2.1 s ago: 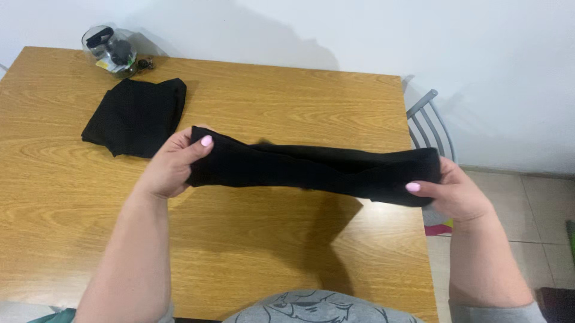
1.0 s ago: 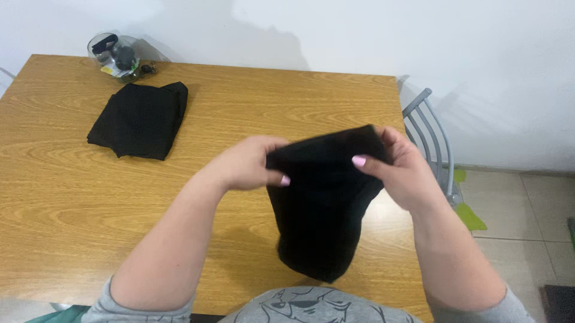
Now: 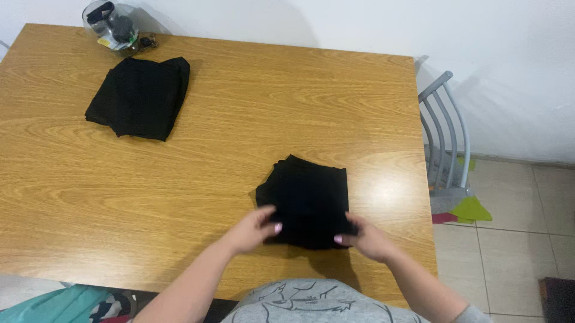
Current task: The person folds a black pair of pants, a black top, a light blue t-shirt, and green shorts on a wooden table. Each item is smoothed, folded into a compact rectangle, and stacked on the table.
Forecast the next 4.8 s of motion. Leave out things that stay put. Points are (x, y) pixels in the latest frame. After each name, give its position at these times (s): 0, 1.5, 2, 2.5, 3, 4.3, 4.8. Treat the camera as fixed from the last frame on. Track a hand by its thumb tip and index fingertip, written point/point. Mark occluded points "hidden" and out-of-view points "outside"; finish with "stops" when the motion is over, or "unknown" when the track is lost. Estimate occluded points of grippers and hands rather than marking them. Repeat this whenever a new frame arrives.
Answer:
small black garment: (305, 203) (222, 171) (129, 105) stops
light blue t-shirt: (56, 307) (56, 307) (56, 307) (56, 307) outside (225, 273) (297, 178)
left hand: (280, 228)/(280, 212) (193, 174)/(196, 166) (116, 121)/(90, 120) (146, 166)/(125, 145) outside (199, 238)/(183, 230) (249, 148)/(225, 116)
right hand: (336, 237)/(339, 215) (241, 148)/(238, 132) (133, 89)/(121, 74) (139, 142)/(132, 119) (148, 204)/(144, 178) (235, 248)/(227, 217) (359, 160)/(356, 158)

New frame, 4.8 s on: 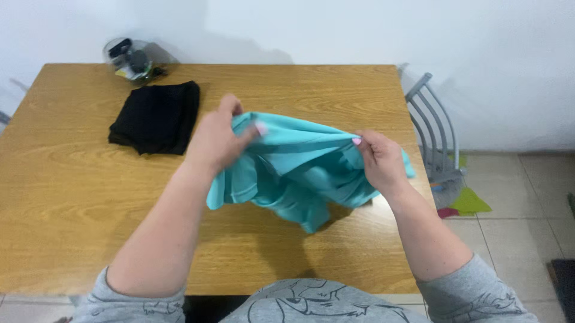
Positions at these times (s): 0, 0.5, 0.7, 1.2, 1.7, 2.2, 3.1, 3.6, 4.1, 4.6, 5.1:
light blue t-shirt: (301, 166) (307, 201) (316, 190) (320, 163) (324, 92) (306, 167) (313, 199) (305, 215) (310, 219) (302, 212) (285, 64)
left hand: (263, 132)/(241, 108) (297, 156)/(303, 149) (298, 144)/(297, 148) (223, 112)/(236, 102) (164, 86)/(161, 81) (225, 231)/(234, 220) (259, 240)/(260, 208) (241, 220)/(230, 194) (215, 186)/(203, 179) (188, 133)/(185, 129) (106, 60)/(95, 50)
right hand: (353, 140)/(351, 140) (328, 172)/(331, 154) (357, 166)/(357, 144) (447, 131)/(454, 121) (507, 104)/(515, 91) (403, 225)/(396, 216) (397, 231)/(397, 219) (381, 217)/(391, 201) (403, 182)/(416, 181) (426, 137)/(429, 127) (491, 102)/(493, 96)

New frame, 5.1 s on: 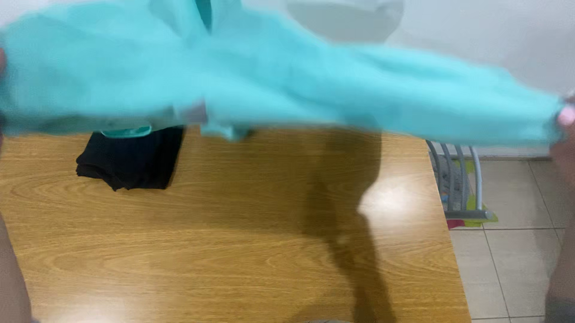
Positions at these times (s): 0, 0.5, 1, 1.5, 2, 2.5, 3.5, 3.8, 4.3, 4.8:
light blue t-shirt: (279, 76) (292, 182) (299, 193) (299, 195) (293, 193) (291, 193) (299, 197) (299, 198) (299, 198) (312, 210)
left hand: (44, 79)/(30, 65) (172, 237)/(163, 227) (173, 241)/(166, 238) (167, 260)/(161, 253) (222, 205)/(203, 194) (192, 213)/(177, 213) (171, 227)/(155, 225) (250, 249)/(247, 224) (218, 192)/(202, 175) (243, 137)/(217, 113)
right hand: (524, 122)/(526, 114) (425, 234)/(430, 220) (425, 235)/(438, 223) (429, 243)/(440, 230) (409, 208)/(417, 205) (400, 216)/(406, 216) (379, 246)/(397, 219) (342, 247)/(346, 219) (384, 195)/(396, 176) (404, 146)/(393, 120)

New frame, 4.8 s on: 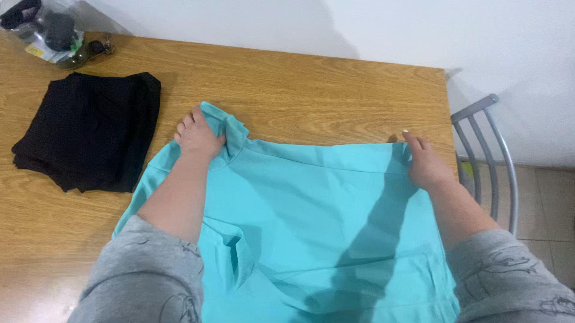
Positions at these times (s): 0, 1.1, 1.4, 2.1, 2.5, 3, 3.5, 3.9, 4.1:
light blue t-shirt: (301, 229) (288, 243) (288, 239) (281, 256) (285, 250) (282, 251) (277, 261) (267, 263) (264, 263)
left hand: (223, 138)/(192, 106) (190, 277)/(196, 260) (181, 285)/(193, 277) (166, 236)/(149, 222) (156, 189)/(148, 181) (142, 220)/(125, 209) (166, 287)/(151, 256) (164, 233)/(158, 225) (159, 237)/(151, 225)
right hand: (416, 164)/(406, 132) (376, 212)/(369, 198) (234, 251)/(193, 244) (241, 285)/(228, 279) (239, 278)/(223, 275) (233, 289)/(213, 275) (205, 274)/(200, 258) (201, 246)/(199, 233) (191, 256)/(188, 241)

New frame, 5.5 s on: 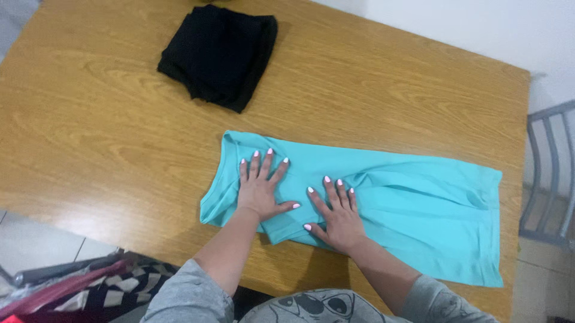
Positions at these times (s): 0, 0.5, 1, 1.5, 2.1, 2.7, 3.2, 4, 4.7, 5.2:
light blue t-shirt: (355, 205) (358, 198) (362, 202) (369, 204) (377, 203) (377, 203) (376, 205) (388, 204) (393, 212) (412, 211)
left hand: (296, 207)/(285, 160) (355, 193)/(354, 171) (371, 189)/(380, 188) (370, 201)/(374, 198) (410, 198)/(405, 169) (401, 223)/(404, 220) (396, 229)/(396, 224) (408, 231)/(409, 220) (425, 251)/(426, 221) (439, 246)/(427, 208)
right hand: (307, 226)/(310, 189) (469, 201)/(479, 189) (492, 200)/(499, 197) (493, 212)/(507, 201) (442, 206)/(457, 180) (482, 234)/(496, 224) (494, 231)/(502, 229) (493, 228)/(539, 210) (494, 249)/(522, 216) (522, 242)/(531, 212)

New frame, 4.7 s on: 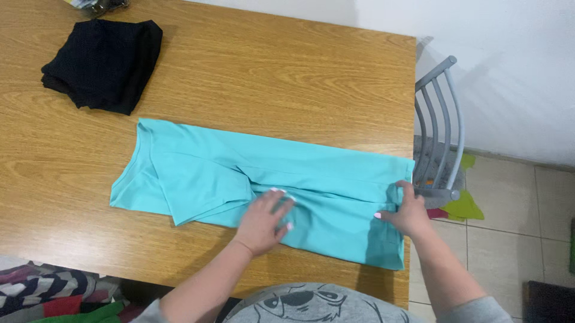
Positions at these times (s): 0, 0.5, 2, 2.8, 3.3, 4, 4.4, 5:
light blue t-shirt: (268, 191) (269, 186) (233, 186) (233, 188) (234, 188) (215, 188) (210, 186) (201, 191)
left hand: (294, 224)/(295, 196) (299, 217)/(287, 182) (265, 243)/(252, 235) (265, 237)/(257, 241) (254, 236)/(239, 222) (199, 218)/(194, 212) (166, 203)/(150, 195) (132, 191)/(83, 177)
right hand: (376, 217)/(400, 180) (387, 204)/(393, 174) (291, 145)/(285, 127) (295, 149)/(286, 140) (284, 146)/(279, 138) (250, 142)/(252, 135) (237, 147)/(235, 128) (201, 146)/(199, 131)

